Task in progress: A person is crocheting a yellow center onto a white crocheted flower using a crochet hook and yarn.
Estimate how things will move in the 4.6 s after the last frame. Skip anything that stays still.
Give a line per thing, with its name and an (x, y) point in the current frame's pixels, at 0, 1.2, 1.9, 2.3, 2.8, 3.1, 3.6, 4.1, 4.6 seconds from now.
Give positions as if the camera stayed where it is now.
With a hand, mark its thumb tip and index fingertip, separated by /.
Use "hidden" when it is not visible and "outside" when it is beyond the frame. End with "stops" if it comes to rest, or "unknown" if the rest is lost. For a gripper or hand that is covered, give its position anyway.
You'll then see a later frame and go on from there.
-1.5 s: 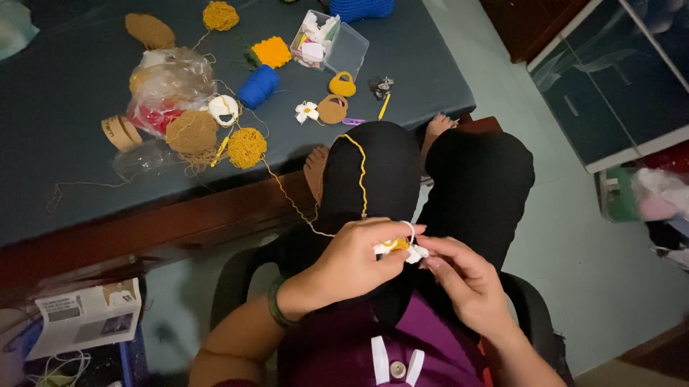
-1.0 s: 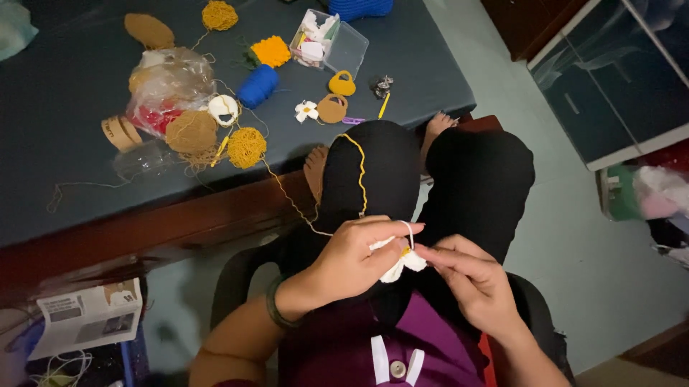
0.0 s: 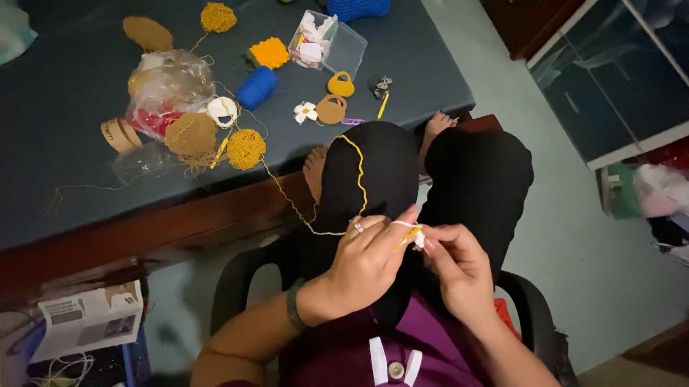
white crocheted flower with yellow center and attached yarn: (415, 238) (406, 239) (398, 240) (400, 243) (407, 244) (402, 246) stops
yellow-handled crochet hook: (427, 243) hidden (436, 249) (429, 254) (427, 241) (434, 252) (437, 254) (441, 258) (430, 256)
left hand: (407, 231)/(417, 209) (414, 242)/(417, 203) (401, 245)/(412, 205) (407, 247)/(422, 216) (412, 243)/(423, 210) (408, 246)/(420, 211) (408, 248)/(416, 208) (401, 249)/(416, 214) (410, 246)/(424, 221)
right hand: (429, 242)/(422, 236) (427, 248)/(431, 232) (438, 257)/(454, 239) (438, 261)/(418, 238) (431, 250)/(432, 238) (432, 260)/(443, 237) (435, 260)/(456, 234) (441, 266)/(457, 234) (437, 264)/(419, 242)

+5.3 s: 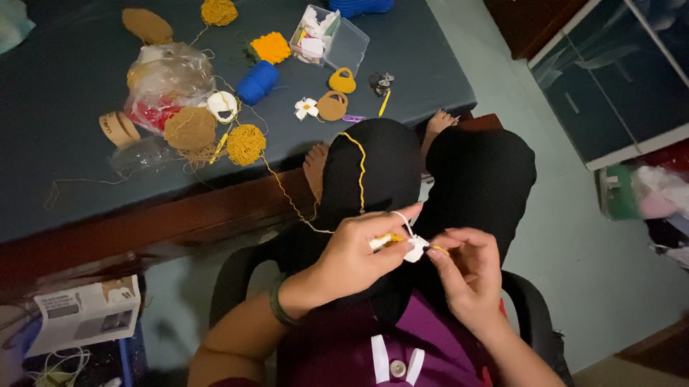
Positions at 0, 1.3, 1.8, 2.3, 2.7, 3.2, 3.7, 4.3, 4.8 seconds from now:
white crocheted flower with yellow center and attached yarn: (402, 244) (399, 256) (399, 252) (393, 254) (393, 256) (390, 255) (392, 253) (398, 249) (389, 253)
yellow-handled crochet hook: (437, 249) (426, 260) (432, 250) (436, 254) (434, 258) (438, 259) (428, 266) (433, 250) (426, 257)
left hand: (408, 244)/(409, 246) (409, 250)/(422, 240) (406, 246)/(406, 251) (401, 250)/(401, 257) (403, 252)/(406, 261) (396, 251)/(403, 260) (394, 251)/(397, 261) (405, 247)/(405, 252) (389, 256)/(392, 262)
right hand: (435, 256)/(450, 237) (430, 264)/(411, 251) (432, 257)/(444, 241) (434, 262)/(451, 244) (435, 266)/(446, 246) (440, 269)/(450, 248) (437, 268)/(425, 246) (432, 258)/(435, 242) (436, 266)/(429, 258)

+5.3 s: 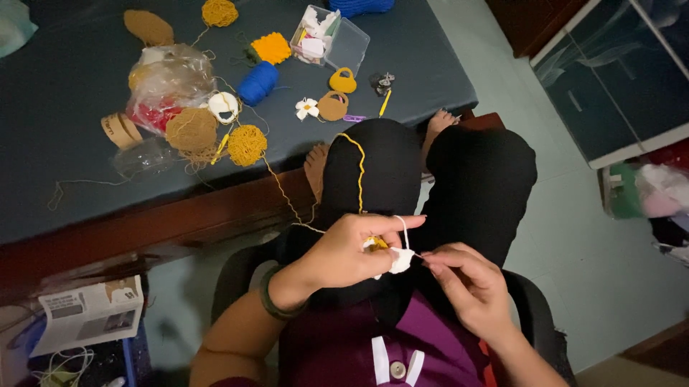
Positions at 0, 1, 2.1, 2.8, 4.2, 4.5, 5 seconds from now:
white crocheted flower with yellow center and attached yarn: (390, 254) (397, 254) (404, 253) (411, 242) (402, 205) (411, 130) (437, 104)
yellow-handled crochet hook: (424, 258) (434, 251) (436, 250) (440, 231) (434, 192) (447, 146) (456, 114)
left hand: (393, 257)/(389, 263) (413, 252)/(410, 256) (398, 259)/(416, 251) (405, 239)/(416, 211) (385, 205)/(394, 172) (394, 127)/(405, 92) (380, 87)/(402, 72)
right hand: (433, 267)/(423, 260) (437, 261)/(435, 241) (445, 263)/(435, 242) (424, 238)/(432, 247) (411, 202)/(422, 202) (426, 126)/(428, 126) (435, 101)/(439, 98)

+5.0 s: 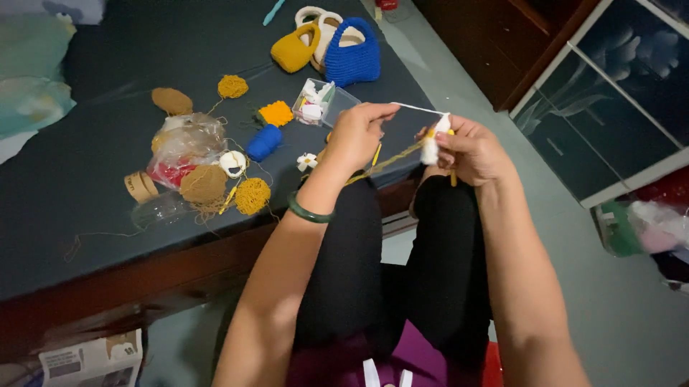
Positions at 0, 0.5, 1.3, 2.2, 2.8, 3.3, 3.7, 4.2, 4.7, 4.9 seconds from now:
white crocheted flower with yellow center and attached yarn: (433, 141) (531, 125) (408, 273) (395, 252) (392, 261) (393, 266) (390, 270) stops
yellow-handled crochet hook: (452, 151) (544, 140) (441, 253) (429, 257) (428, 264) (429, 266) (431, 273) (422, 269) (415, 267) (413, 267)
left hand: (378, 121)/(398, 108) (279, 73)/(291, 65) (418, 251)/(420, 220) (414, 256)/(415, 219) (410, 270)/(416, 228) (411, 264)/(419, 232) (407, 267)/(418, 245) (400, 268)/(417, 251) stops
right hand: (432, 138)/(435, 135) (538, 124)/(533, 124) (414, 267)/(418, 261) (417, 264)/(418, 249) (432, 268)/(423, 245) (437, 271)/(423, 257) (443, 279)/(422, 265) (456, 280)/(423, 265) (447, 282)/(422, 269) (447, 282)/(419, 269)

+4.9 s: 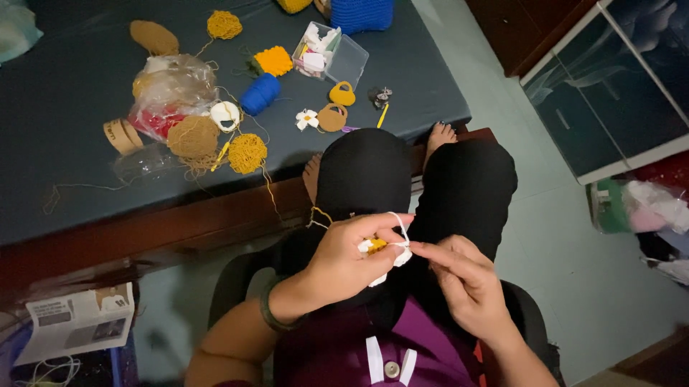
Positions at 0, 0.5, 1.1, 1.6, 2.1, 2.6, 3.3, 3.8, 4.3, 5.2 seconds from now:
white crocheted flower with yellow center and attached yarn: (384, 252) (386, 253) (405, 245) (388, 245) (385, 248) (383, 244) (385, 252) (388, 254) (391, 254) (395, 252)
yellow-handled crochet hook: (407, 246) (409, 248) (421, 251) (419, 246) (422, 253) (425, 256) (421, 267) (420, 262) (422, 262) (430, 260)
left hand: (393, 250)/(407, 234) (397, 246)/(406, 230) (404, 239)/(414, 230) (395, 241)/(405, 231) (404, 249)/(413, 212) (396, 256)/(396, 251) (392, 267)/(425, 242) (397, 265)/(424, 237) (403, 266)/(425, 238) (409, 253)/(426, 231)
right hand: (440, 261)/(413, 247) (441, 263)/(413, 246) (428, 257)/(415, 242) (430, 251)/(414, 236) (433, 260)/(411, 244) (436, 262)/(421, 244) (437, 274)/(419, 268) (431, 266)/(412, 252) (431, 266)/(411, 253) (442, 266)/(417, 251)

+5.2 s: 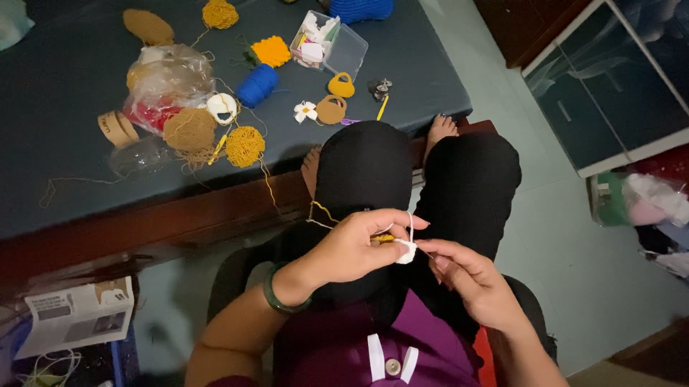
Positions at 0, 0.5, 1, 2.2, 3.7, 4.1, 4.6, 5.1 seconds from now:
left hand: (408, 248)/(426, 225) (403, 249)/(429, 228) (410, 255)/(408, 248) (415, 258)/(414, 196) (406, 238)/(417, 222) (419, 244)/(380, 159) (408, 238)/(384, 162) (409, 238)/(386, 162)
right hand: (441, 260)/(416, 245) (439, 264)/(414, 250) (438, 262)/(418, 249) (428, 265)/(414, 247) (438, 255)/(423, 232) (431, 251)/(420, 226) (439, 251)/(424, 236) (444, 256)/(422, 241)

